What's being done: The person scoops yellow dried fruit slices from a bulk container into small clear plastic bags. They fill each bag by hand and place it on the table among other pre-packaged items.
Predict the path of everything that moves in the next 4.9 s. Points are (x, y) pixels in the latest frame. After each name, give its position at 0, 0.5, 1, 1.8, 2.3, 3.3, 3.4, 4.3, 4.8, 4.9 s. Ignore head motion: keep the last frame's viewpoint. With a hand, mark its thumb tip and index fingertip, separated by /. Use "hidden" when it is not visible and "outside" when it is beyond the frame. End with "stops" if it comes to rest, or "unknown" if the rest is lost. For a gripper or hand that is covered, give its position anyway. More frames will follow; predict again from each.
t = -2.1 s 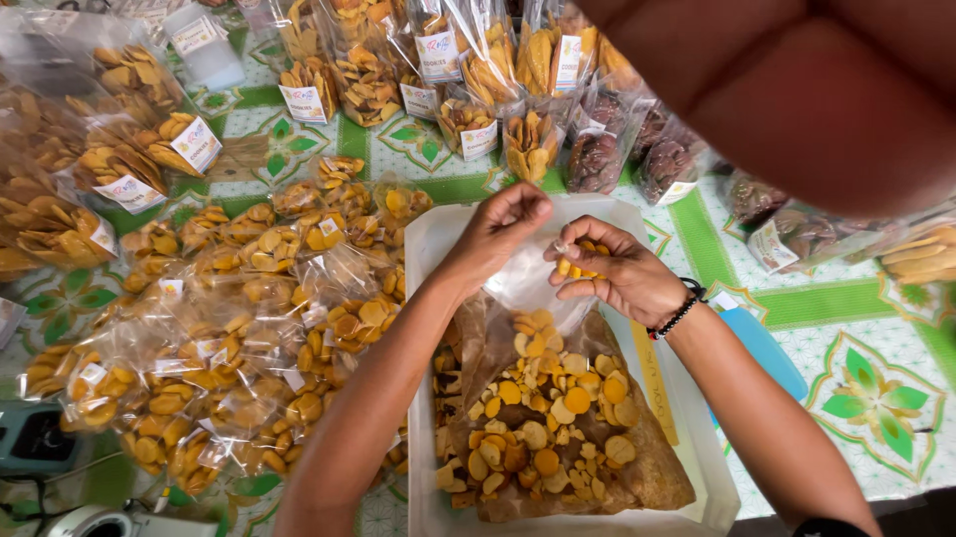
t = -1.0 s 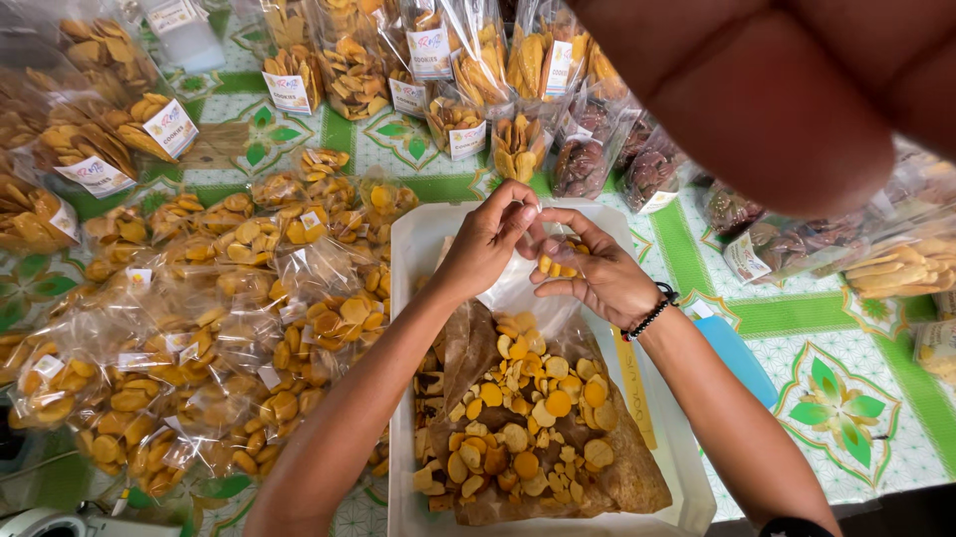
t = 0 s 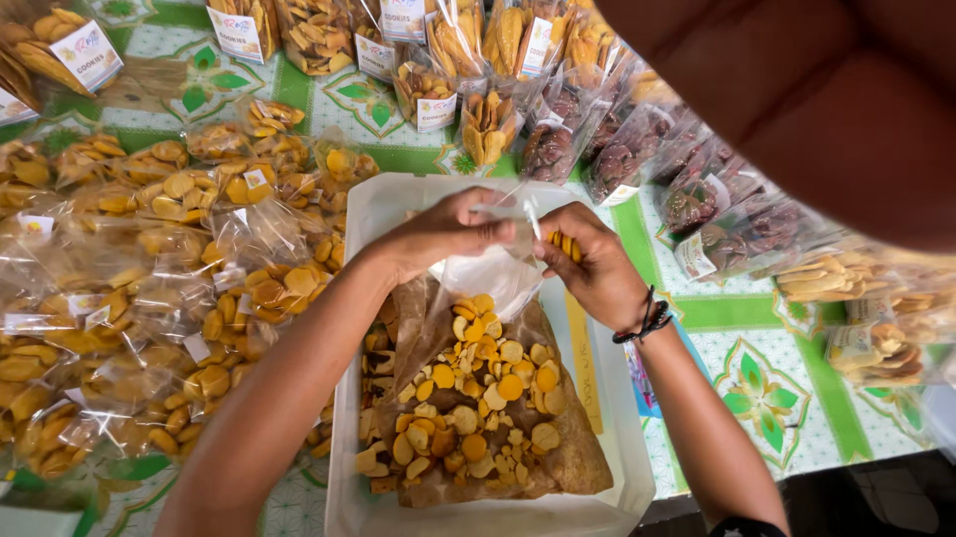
small clear plastic bag: (509, 227) (495, 229) (503, 227) (503, 245) (507, 225) (449, 141) (445, 139) (444, 155) stops
handful of yellow round slices: (566, 245) (569, 242) (577, 221) (555, 216) (496, 255) (437, 176) (430, 174) (437, 175) (433, 179) (429, 181)
left hand: (507, 241)/(506, 206) (490, 188)/(477, 202) (497, 197)/(496, 208) (515, 225)/(513, 223) (477, 185)/(518, 201) (403, 144)/(419, 123) (397, 144)/(410, 127) (401, 146)/(421, 131) (398, 149)/(418, 141) (398, 150)/(418, 143)
right hand: (534, 251)/(531, 243) (548, 252)/(540, 233) (567, 230)/(551, 201) (532, 248)/(509, 219) (541, 206)/(514, 139) (571, 121)/(567, 121) (516, 220)/(509, 211) (493, 241)/(464, 251) (484, 271)/(471, 259) (471, 301)/(462, 292)

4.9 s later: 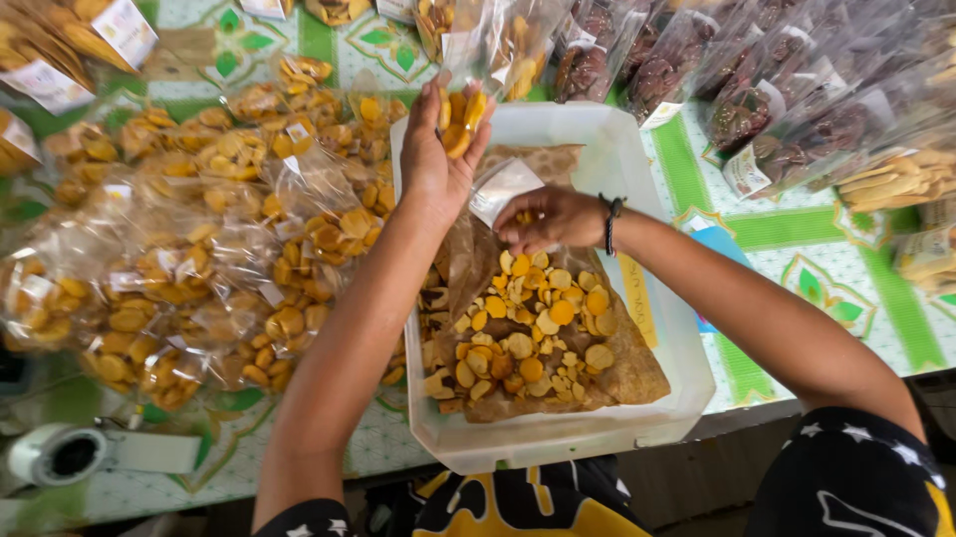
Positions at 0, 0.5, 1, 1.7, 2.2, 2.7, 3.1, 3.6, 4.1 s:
small clear plastic bag: (471, 87) (474, 83) (464, 87) (469, 84) (465, 82) (468, 89) (482, 103) (470, 99) (470, 97)
handful of yellow round slices: (524, 218) (511, 231) hidden hidden (511, 224) (510, 228) (510, 232) (509, 238) (532, 219)
left hand: (426, 89)/(445, 80) (428, 87)/(448, 76) (429, 70)/(454, 62) (428, 89)/(449, 80) (423, 91)/(442, 78) (435, 96)/(452, 88) (445, 88)/(462, 81) (435, 96)/(454, 83) (428, 97)/(448, 84)
right hand: (512, 238)/(502, 231) (500, 254)/(497, 240) (515, 237)/(499, 238) (509, 242)/(509, 217) (503, 249)/(494, 237) (530, 276)/(518, 261) (501, 255)/(495, 246) (495, 226)/(491, 234) (526, 196)/(508, 199)

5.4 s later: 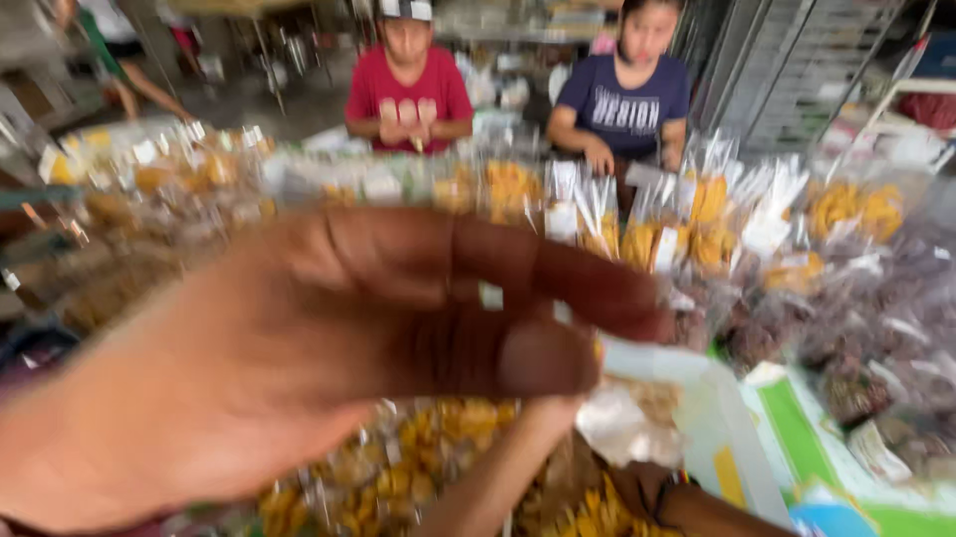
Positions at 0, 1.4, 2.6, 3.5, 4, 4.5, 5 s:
small clear plastic bag: hidden (581, 349) (629, 365) (622, 367) (623, 356) stops
handful of yellow round slices: hidden (573, 363) (598, 391) (601, 388) (610, 377) stops
handful of yellow round slices: hidden (637, 491) (736, 320) (730, 343) (726, 339) (718, 319) (636, 344)
left hand: (557, 324)/(577, 326) (551, 337)/(571, 330) (591, 358)/(606, 356) (590, 351)/(599, 340) (600, 359)/(602, 340) (595, 352)/(616, 344) (588, 343)/(622, 347)
right hand: (615, 493)/(611, 486) (622, 483)/(609, 474) (713, 346)/(690, 323) (698, 335)/(674, 338) (716, 348)/(676, 338) (700, 336)/(669, 319) (651, 330)/(629, 318)

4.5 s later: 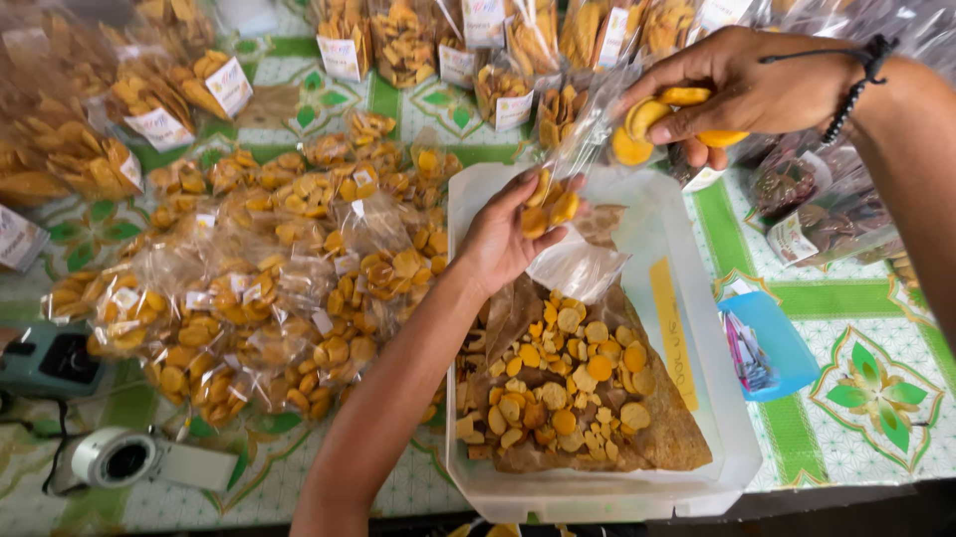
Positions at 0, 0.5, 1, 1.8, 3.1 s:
small clear plastic bag: (566, 176) (561, 176) (555, 163) (519, 155) (541, 166)
handful of yellow round slices: (547, 207) (545, 207) (537, 205) (510, 196) (515, 206)
handful of yellow round slices: (669, 119) (576, 162) (559, 164) (516, 165) (529, 179)
left hand: (532, 177)/(554, 163) (523, 166)/(561, 166) (512, 165)/(548, 166) (482, 159)/(517, 153) (488, 168)/(519, 162)
right hand: (648, 143)/(614, 126) (595, 142)/(569, 130) (542, 13)/(570, 40) (568, 119)/(575, 91) (657, 185)/(658, 168)

